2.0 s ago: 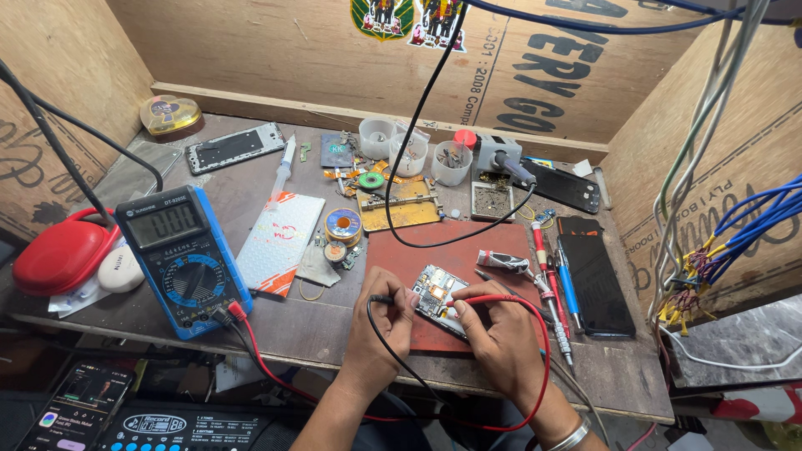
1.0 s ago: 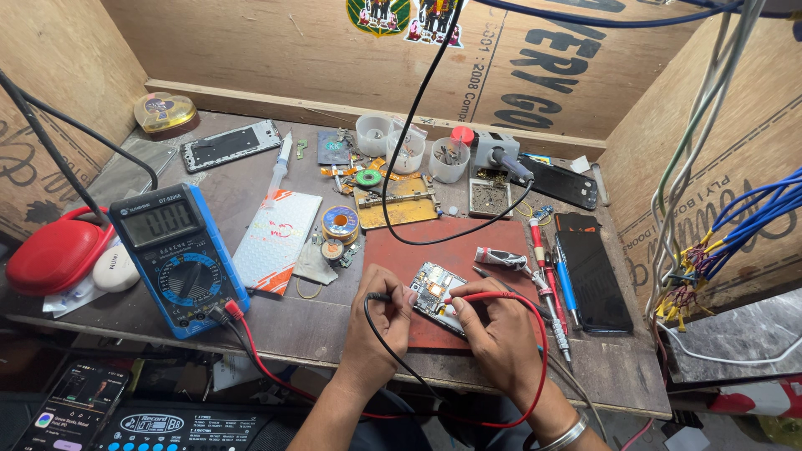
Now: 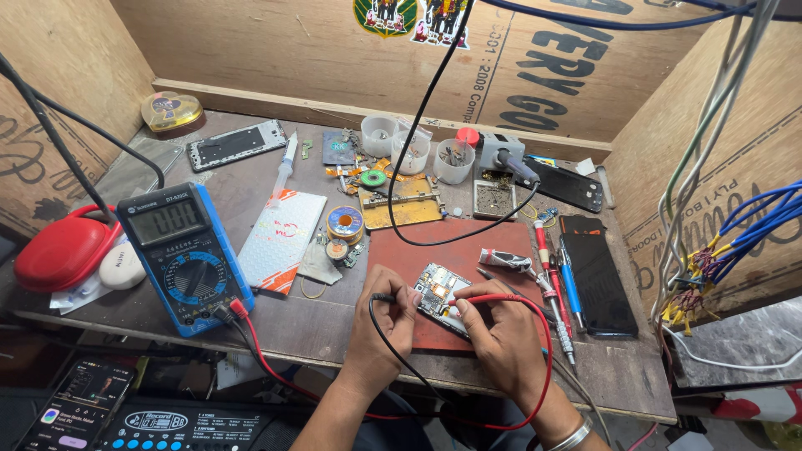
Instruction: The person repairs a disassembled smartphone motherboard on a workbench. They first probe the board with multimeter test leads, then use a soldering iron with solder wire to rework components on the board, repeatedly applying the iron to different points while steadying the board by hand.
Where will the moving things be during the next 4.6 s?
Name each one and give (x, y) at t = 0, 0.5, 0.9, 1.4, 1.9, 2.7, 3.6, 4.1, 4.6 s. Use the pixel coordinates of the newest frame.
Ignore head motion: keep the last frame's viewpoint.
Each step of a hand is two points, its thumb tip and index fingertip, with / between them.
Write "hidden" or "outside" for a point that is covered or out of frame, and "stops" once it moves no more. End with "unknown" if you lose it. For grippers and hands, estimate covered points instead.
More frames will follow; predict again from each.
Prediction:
red multimeter probe: (477, 298) (479, 298) (477, 299) (479, 299) (466, 382) (355, 314) (363, 319) (373, 322) (389, 298)
black multimeter probe: (385, 297) (385, 298) (385, 297) (386, 301) (424, 390) (345, 326) (351, 330) (355, 324) (369, 312)
gray-blue soldering iron: (521, 168) (521, 168) (521, 168) (521, 168) (521, 168) (530, 171) (569, 309) (562, 292) (550, 294)
left hand: (416, 292)/(404, 305) (414, 292)/(402, 305) (416, 293)/(402, 306) (418, 298)/(403, 308) (425, 375)/(441, 337) (348, 309)/(355, 303) (354, 313)/(361, 304) (369, 310)/(372, 297) (414, 293)/(414, 280)
right hand: (461, 303)/(458, 297) (463, 302)/(461, 296) (461, 301)/(459, 295) (465, 301)/(462, 295) (439, 370)/(448, 342) (512, 202)/(541, 155) (590, 304)/(550, 292) (526, 302)/(523, 294) (500, 302)/(499, 284)

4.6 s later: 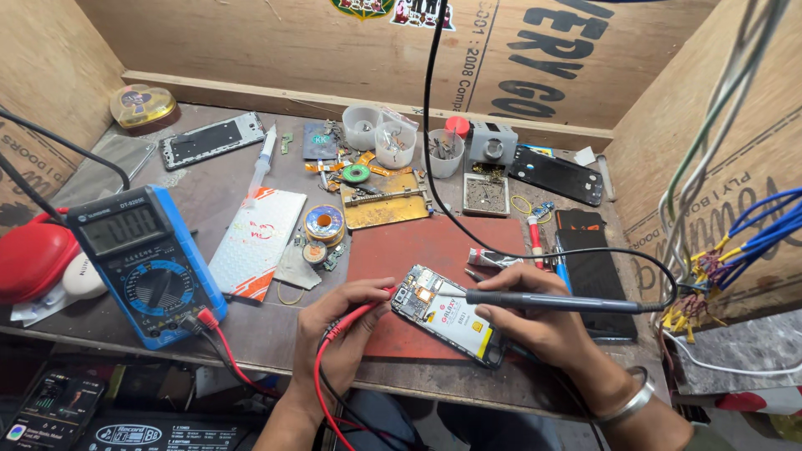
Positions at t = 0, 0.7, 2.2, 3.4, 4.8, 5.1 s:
red multimeter probe: (357, 313) (369, 314) (371, 316) (459, 450) hidden hidden
gray-blue soldering iron: (539, 302) (532, 300) (526, 286) stops
left hand: (385, 307)/(384, 293) (389, 312)/(390, 295) (395, 314)/(392, 298) (464, 450)/(467, 440) (329, 265)/(311, 241) (323, 266)/(300, 244)
right hand: (481, 314)/(481, 294) (470, 312)/(474, 297) (462, 301)/(469, 291) (470, 309)/(476, 294) stops

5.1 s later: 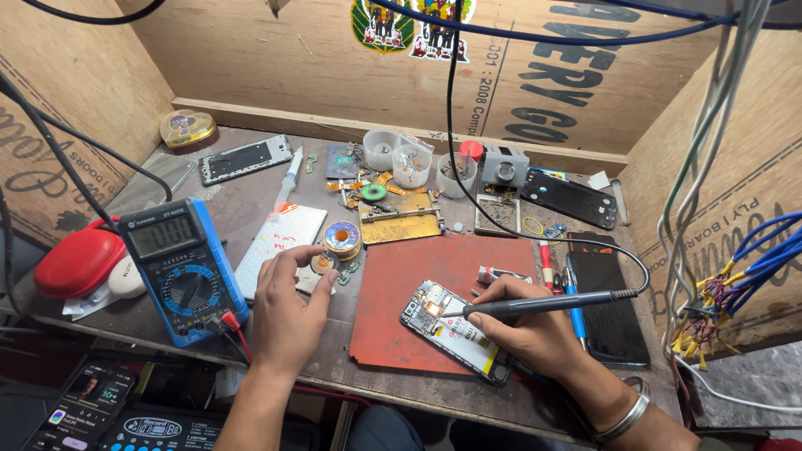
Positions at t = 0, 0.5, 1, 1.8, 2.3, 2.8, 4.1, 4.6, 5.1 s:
gray-blue soldering iron: (533, 304) (541, 299) (517, 318) (481, 326) (490, 320) (487, 321) (504, 311) (533, 281) (538, 275)
small round tin with orange center: (322, 263) (386, 283) (397, 288) (409, 296) (413, 300) (412, 305) (413, 319) (421, 323) (421, 324)
left hand: (336, 274)/(316, 253) (400, 293)/(377, 265) (409, 300)/(388, 284) (421, 306)/(400, 292) (422, 313)/(400, 266) (419, 316)/(420, 268) (423, 321)/(420, 282) (425, 320)/(427, 285) (425, 319)/(425, 292)
right hand: (473, 323)/(480, 309) (482, 307)/(480, 295) (462, 319)/(458, 271) (428, 316)/(433, 284) (439, 312)/(444, 278) (437, 313)/(441, 277) (452, 305)/(454, 271) (476, 274)/(461, 255) (479, 283)/(475, 272)

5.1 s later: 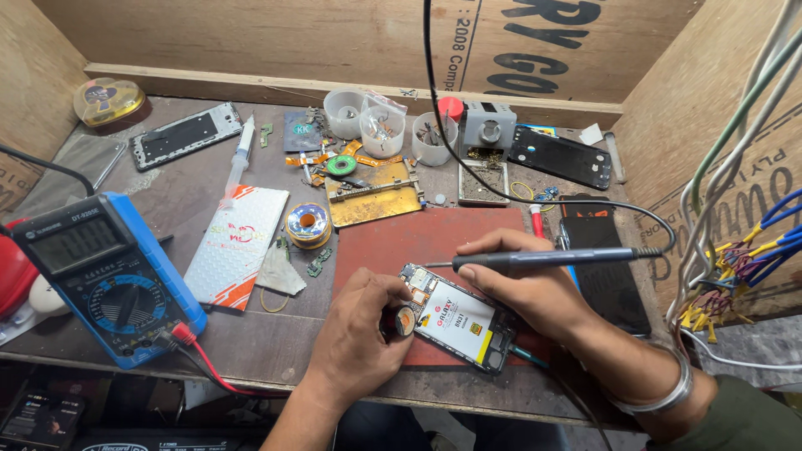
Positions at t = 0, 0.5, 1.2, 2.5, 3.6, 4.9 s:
opened smartphone with exposed board and battery: (456, 318) (450, 313) (446, 306) stops
gray-blue soldering iron: (536, 259) (536, 276) (530, 278) stops
right hand: (468, 273)/(463, 258) (466, 296)/(468, 285) (462, 302)/(464, 288) stops

